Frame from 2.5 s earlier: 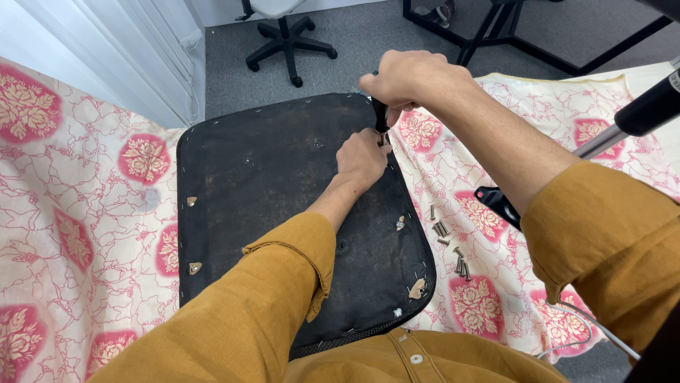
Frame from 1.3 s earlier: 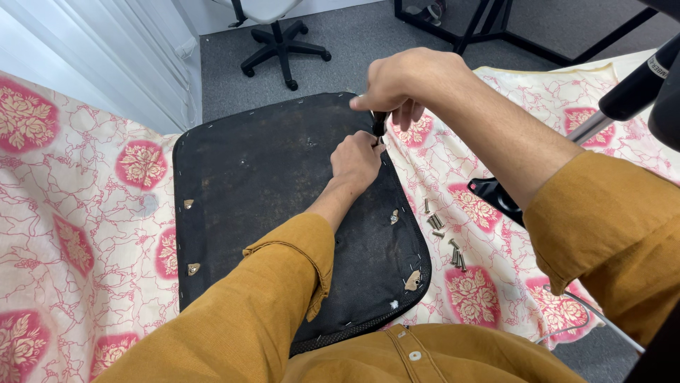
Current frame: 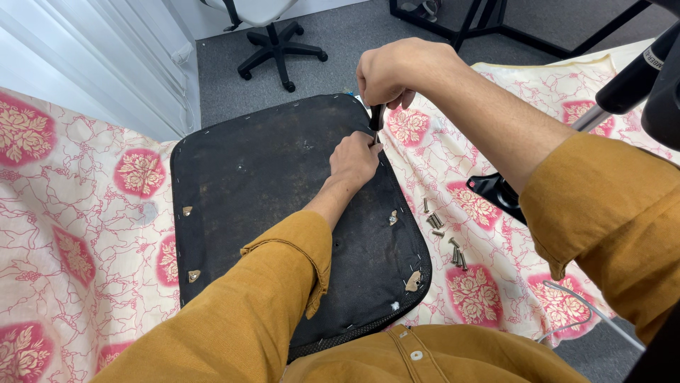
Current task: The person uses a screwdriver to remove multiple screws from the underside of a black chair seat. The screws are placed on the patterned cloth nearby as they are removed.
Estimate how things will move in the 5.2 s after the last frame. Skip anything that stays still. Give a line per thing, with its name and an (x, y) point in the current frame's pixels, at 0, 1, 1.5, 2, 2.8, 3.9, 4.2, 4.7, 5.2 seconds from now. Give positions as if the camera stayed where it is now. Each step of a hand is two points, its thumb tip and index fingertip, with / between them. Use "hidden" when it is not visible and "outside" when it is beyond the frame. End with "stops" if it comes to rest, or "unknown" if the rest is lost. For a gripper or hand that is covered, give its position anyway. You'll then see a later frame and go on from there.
right hand: (382, 94)/(373, 98) (363, 88)/(385, 101) (390, 91)/(379, 102) (362, 102)/(358, 104) (365, 111)/(356, 104) (354, 103)/(372, 90) (360, 93)/(386, 112) (389, 103)/(373, 112) (356, 93)/(388, 114)

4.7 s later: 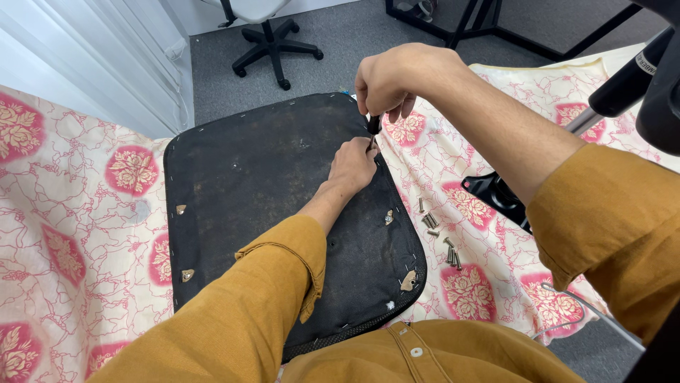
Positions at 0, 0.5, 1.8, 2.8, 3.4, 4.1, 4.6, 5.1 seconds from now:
black-handled screwdriver: (374, 121) (371, 118) (371, 117) (368, 114) (372, 120) (371, 129) (328, 131) (316, 156)
silver screw: hidden hidden hidden (364, 156) (369, 162) (373, 168) (358, 192) (356, 209)
left hand: (375, 149)/(373, 152) (374, 150)/(371, 152) (378, 145)/(373, 148) (375, 153)/(373, 146) (375, 139)/(374, 140) (373, 161)/(371, 159) (351, 172)/(350, 171) (348, 187)/(348, 182)
right hand: (387, 102)/(371, 111) (355, 92)/(386, 113) (358, 103)/(365, 93) (369, 83)/(368, 82) (385, 102)/(373, 111) (376, 113)/(365, 104) (369, 181)/(363, 151) (365, 201)/(370, 193)

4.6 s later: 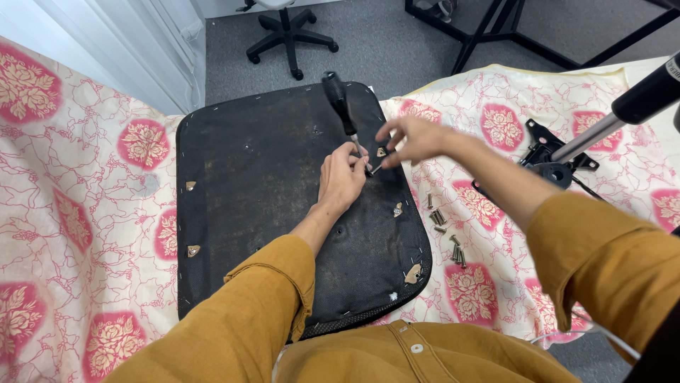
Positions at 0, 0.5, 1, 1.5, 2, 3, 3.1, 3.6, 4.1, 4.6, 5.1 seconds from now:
black-handled screwdriver: (344, 115) (331, 138) (320, 146) (326, 144) (333, 142) (363, 154) (364, 154) (366, 153) (368, 152) (366, 154) (361, 154)
silver screw: (375, 169) (369, 189) (422, 200) (418, 197) stops
left hand: (364, 156)/(363, 156) (361, 171)/(361, 166) (350, 178)/(351, 177) (352, 180)/(352, 179) (355, 181)/(354, 179) (364, 187)/(359, 185) (363, 188)/(359, 186) (367, 187)/(362, 186) (365, 185)/(361, 183) (362, 184)/(359, 181) (396, 216)/(344, 173)
right hand: (381, 167)/(376, 138) (375, 188)/(380, 181) (430, 201)/(426, 192) (413, 176)/(419, 175) (353, 127)/(355, 121) (342, 108)/(354, 137) (345, 108)/(354, 135) (346, 107)/(357, 136) (355, 106)/(362, 133) (353, 108)/(361, 134) (345, 112)/(348, 131)

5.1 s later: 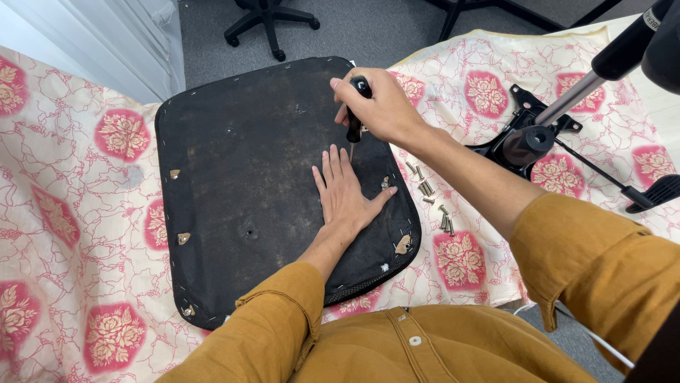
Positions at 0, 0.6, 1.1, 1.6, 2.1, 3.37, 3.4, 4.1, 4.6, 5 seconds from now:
black-handled screwdriver: (355, 126) (359, 127) (363, 128) (383, 136) (386, 136) (410, 134) (411, 134) (398, 155) stops
left hand: (395, 191)/(338, 150) (380, 179)/(347, 150) (379, 176)/(354, 151) (391, 174)/(385, 170) (393, 174)/(389, 169) (396, 187)/(392, 178) (396, 190)/(392, 180) (390, 189)/(387, 182) stops
right hand: (336, 80)/(340, 103) (351, 107)/(372, 115) (358, 110)/(359, 110) (371, 125)/(373, 124) (376, 128)/(379, 124) (411, 124)/(406, 124) (410, 126)/(406, 125) (403, 145)/(395, 148) (379, 136)/(399, 132) (384, 131)/(409, 128)

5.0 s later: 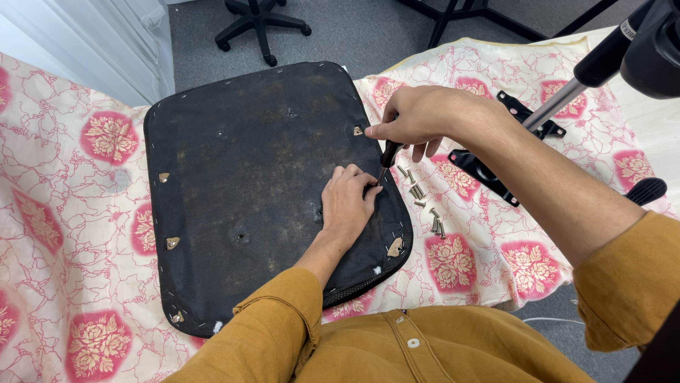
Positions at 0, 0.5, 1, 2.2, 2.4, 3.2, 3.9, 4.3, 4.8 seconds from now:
left hand: (379, 188)/(374, 182) (379, 189)/(374, 182) (379, 189)/(374, 183) (389, 178)/(386, 175) stops
right hand: (374, 132)/(398, 130) (366, 132)/(403, 151) (380, 137)/(403, 154) (395, 161)/(387, 155) (376, 154)/(405, 150) (385, 146)/(403, 145) (406, 163)/(394, 153) (383, 157)/(409, 143) (403, 157)/(402, 146)

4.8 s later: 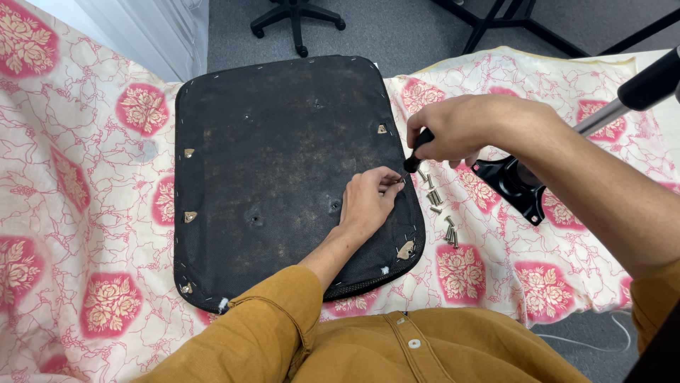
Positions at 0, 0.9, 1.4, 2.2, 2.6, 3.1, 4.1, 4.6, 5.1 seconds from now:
black-handled screwdriver: (415, 157) (411, 172) (405, 161) (403, 162) (401, 165) (400, 166) (408, 166) (402, 159) (402, 162)
right hand: (420, 158)/(419, 147) (418, 169)/(418, 163) (394, 148)/(422, 141) (386, 141)/(424, 160) (403, 153)/(406, 152) (392, 156)/(400, 152) (423, 167)/(409, 165) (387, 141)/(409, 136) (406, 148)/(398, 149)

